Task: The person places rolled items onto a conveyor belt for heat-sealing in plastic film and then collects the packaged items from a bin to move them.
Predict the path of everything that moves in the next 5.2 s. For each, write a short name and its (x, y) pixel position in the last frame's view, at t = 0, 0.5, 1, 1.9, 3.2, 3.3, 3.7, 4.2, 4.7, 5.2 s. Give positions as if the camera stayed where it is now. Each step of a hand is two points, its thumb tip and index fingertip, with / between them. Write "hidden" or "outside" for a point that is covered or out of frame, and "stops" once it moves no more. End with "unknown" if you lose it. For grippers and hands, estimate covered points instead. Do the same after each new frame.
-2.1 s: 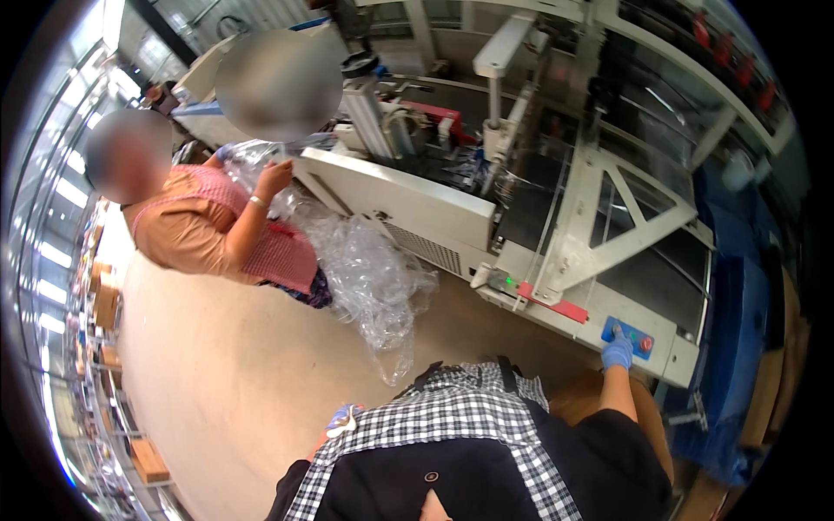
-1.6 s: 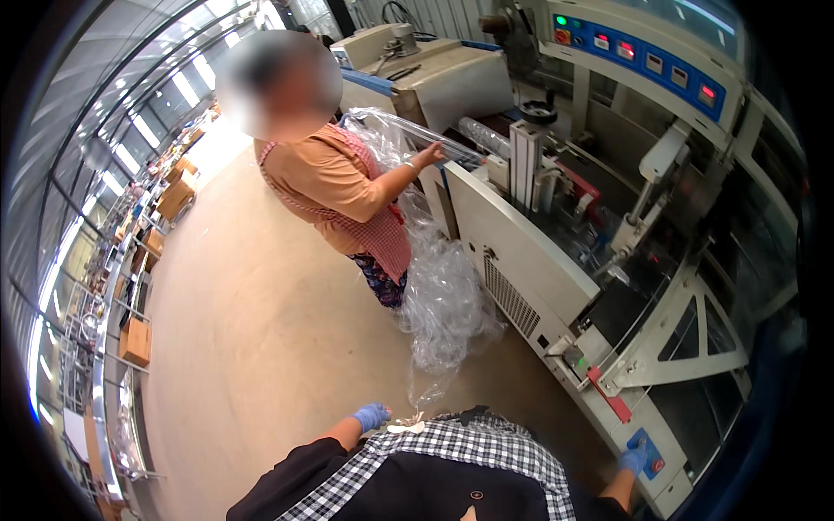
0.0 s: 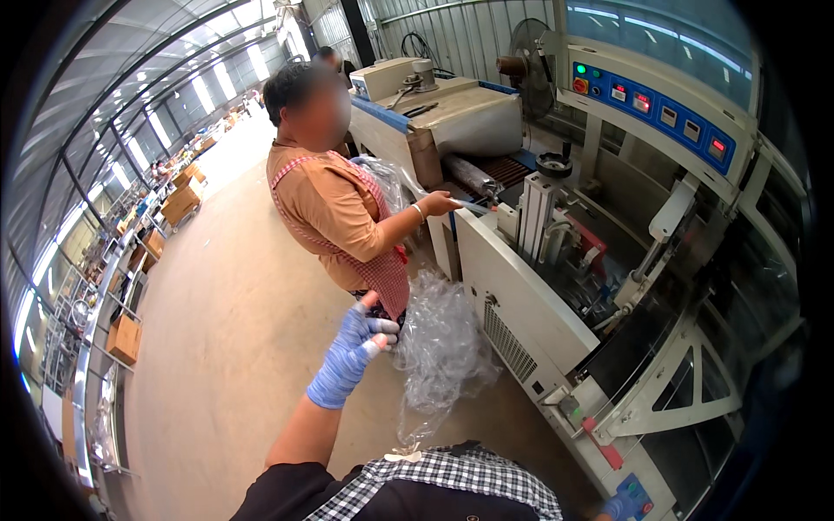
left hand: (382, 341)/(369, 300) (395, 446)/(394, 429) (352, 480)/(351, 477) (365, 461)/(362, 459) (358, 373)/(351, 342) (397, 393)/(415, 380) (410, 412)/(419, 412) (442, 430)/(444, 430) (460, 499)/(463, 495) outside
right hand: (627, 491)/(641, 482) (626, 495)/(656, 508) unknown

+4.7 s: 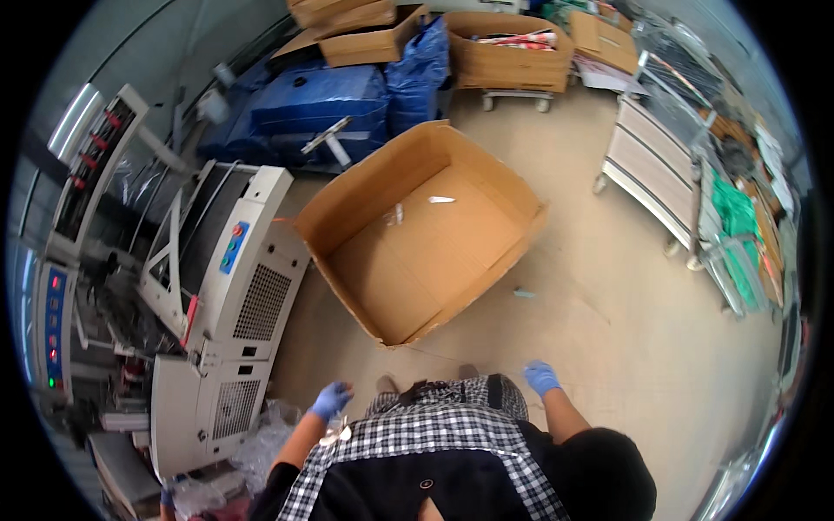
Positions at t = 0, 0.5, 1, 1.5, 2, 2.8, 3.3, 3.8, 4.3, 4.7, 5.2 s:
cart with empty cardboard box: (417, 234) (417, 234) (417, 216) (457, 256) (533, 336) (689, 315) stops
cart with cardboard box of rolled mats: (508, 55) (508, 55) (508, 55) (508, 55) (508, 55) (508, 55) (508, 55) (494, 44) (497, 45) (501, 48) (508, 46)
left hand: (345, 394)/(345, 391) (318, 191)/(309, 177) (319, 147)/(307, 151) (355, 186)/(344, 186) (397, 282)/(402, 272) (463, 137)/(460, 140) (478, 73)/(471, 72) (465, 54)/(463, 53) (478, 55)/(478, 57) (517, 70)/(515, 71) (493, 57)/(491, 53)
right hand: (515, 369)/(519, 368) (481, 379)/(485, 381) (395, 355)/(396, 363) (394, 351)/(399, 357) (433, 300)/(452, 303) (531, 296)/(537, 302) (585, 142)/(585, 145) (562, 106)/(564, 112) (562, 96)/(563, 101) (587, 101)/(587, 105) (533, 75)/(530, 68)

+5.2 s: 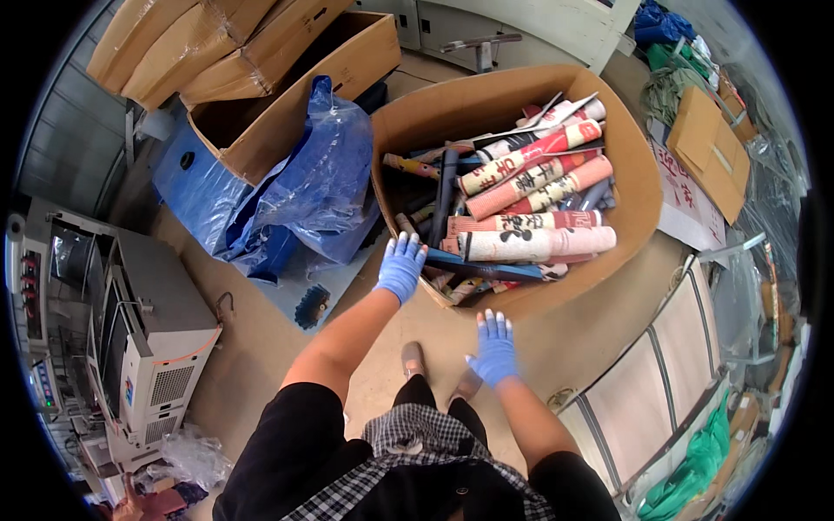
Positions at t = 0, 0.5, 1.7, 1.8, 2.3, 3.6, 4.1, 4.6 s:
cart with cardboard box of rolled mats: (515, 189) (501, 214) (486, 254) (465, 272) hidden hidden hidden hidden
left hand: (418, 270)/(426, 251) (417, 292)/(416, 297) (330, 514)/(324, 507) (330, 515)/(324, 507) outside outside outside outside
right hand: (474, 347)/(484, 324) (483, 363)/(490, 353) (423, 305)/(434, 288) (432, 295)/(445, 278) (302, 382)/(310, 364) (206, 482)/(208, 476) outside outside

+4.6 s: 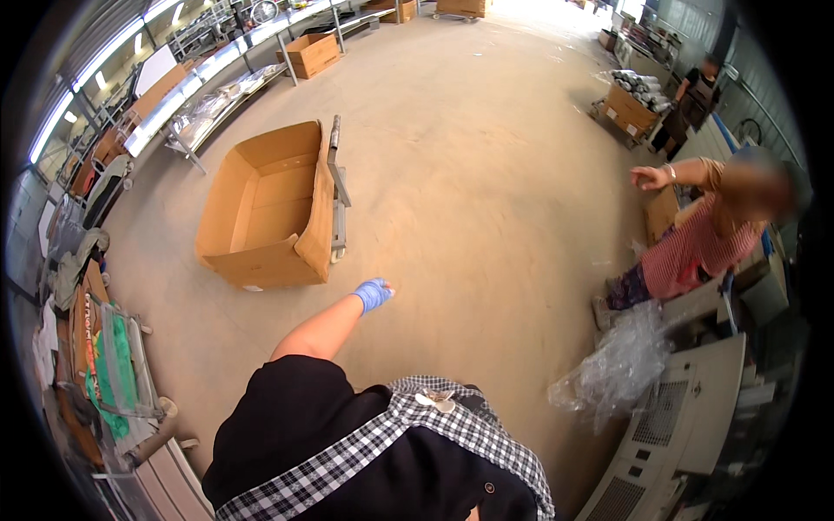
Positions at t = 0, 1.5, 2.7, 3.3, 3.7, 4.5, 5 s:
cart with empty cardboard box: (271, 206) (334, 147) (561, 121) (635, 149) (654, 162) (654, 162) hidden
left hand: (394, 296)/(389, 290) (366, 152)/(351, 160) (575, 114)/(562, 105) (600, 190)/(598, 188) (625, 247)/(623, 246) (642, 417)/(639, 413) outside
right hand: (543, 435)/(537, 439) (547, 234)/(544, 241) (632, 293)/(626, 300) (629, 298)/(620, 304) (572, 350)/(562, 353) (517, 507)/(508, 505) outside

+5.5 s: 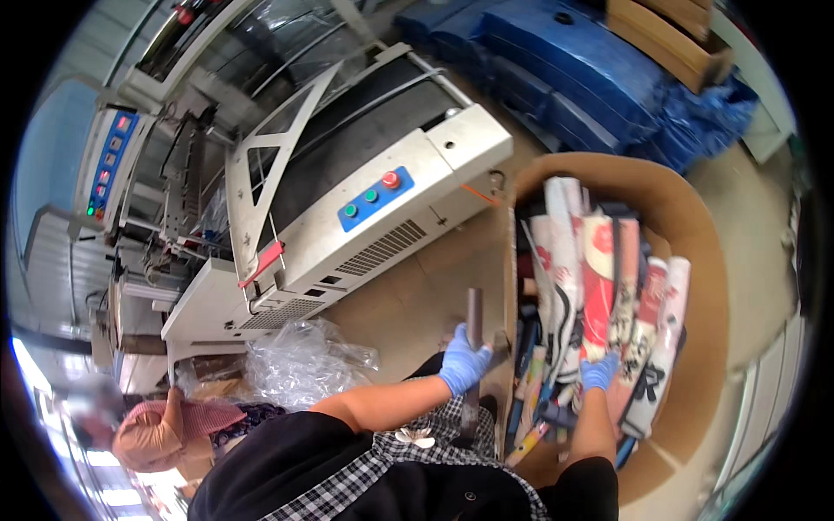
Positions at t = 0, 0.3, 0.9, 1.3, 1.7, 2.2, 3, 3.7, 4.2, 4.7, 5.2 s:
cart with cardboard box of rolled mats: (612, 326) (600, 284) (490, 143) stops
red and cream rolled mat: (597, 313) (603, 297) (595, 224) (288, 160) (214, 224) (208, 246) (160, 200) (138, 144) (234, 89) (401, 15) (375, 23)
left hand: (488, 343)/(470, 329) (501, 319)/(483, 301) (510, 288)/(519, 253) (321, 210)/(351, 194) (218, 251)/(248, 225) (244, 259)/(274, 239) (207, 212)/(242, 191) (101, 172)/(102, 171) (194, 235)/(213, 218) (269, 194)/(270, 191) (260, 194)/(288, 198)
right hand: (584, 360)/(615, 350) (592, 335)/(622, 325) (624, 356)/(653, 316) (447, 157)/(435, 147) (394, 223)/(392, 222) (421, 193)/(426, 191) (269, 237)/(265, 188) (242, 194)/(310, 129) (407, 159)/(438, 111) (514, 80)/(501, 48) (476, 55)/(459, 41)

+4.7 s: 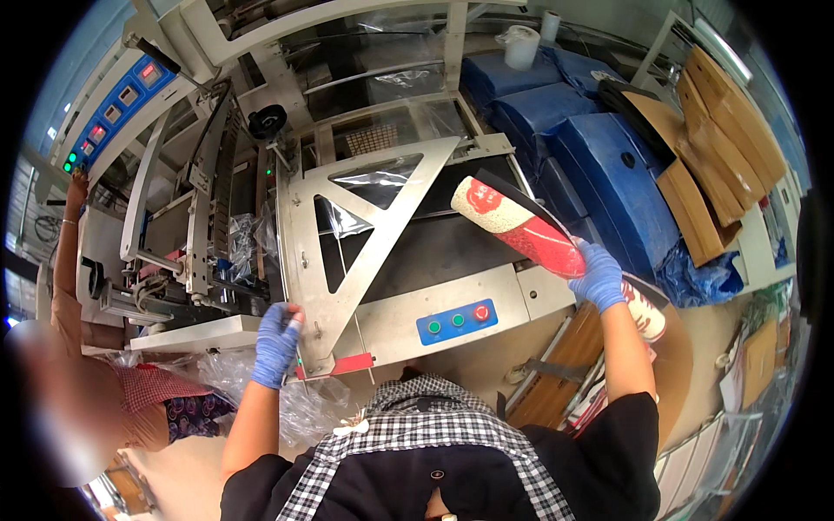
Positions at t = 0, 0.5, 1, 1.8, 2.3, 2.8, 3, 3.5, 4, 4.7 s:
red and cream rolled mat: (558, 254) (475, 153) (375, 163) (321, 208) (271, 179) (271, 179) (271, 179) (271, 179) hidden hidden
white patterned rolled mat: (543, 389) (543, 389) (543, 389) (543, 389) (543, 389) (543, 389) (543, 389) (543, 389) (543, 389) (618, 349)
left hand: (305, 321)/(303, 312) (271, 277)/(299, 282) (275, 260)/(300, 259) (279, 291)/(283, 290) (273, 285)/(280, 286) (262, 300)/(274, 300) (283, 272)/(291, 271) (283, 274)/(292, 274) (370, 225)/(368, 215) (533, 336)/(533, 330)
right hand: (576, 279)/(579, 239) (542, 207)/(531, 179) (458, 206)/(446, 184) (478, 212)/(479, 204) (454, 186)/(440, 188) (423, 234)/(422, 236) (421, 211)/(419, 219) (494, 284)/(492, 283) (611, 372)/(618, 373) (594, 379)/(606, 384)

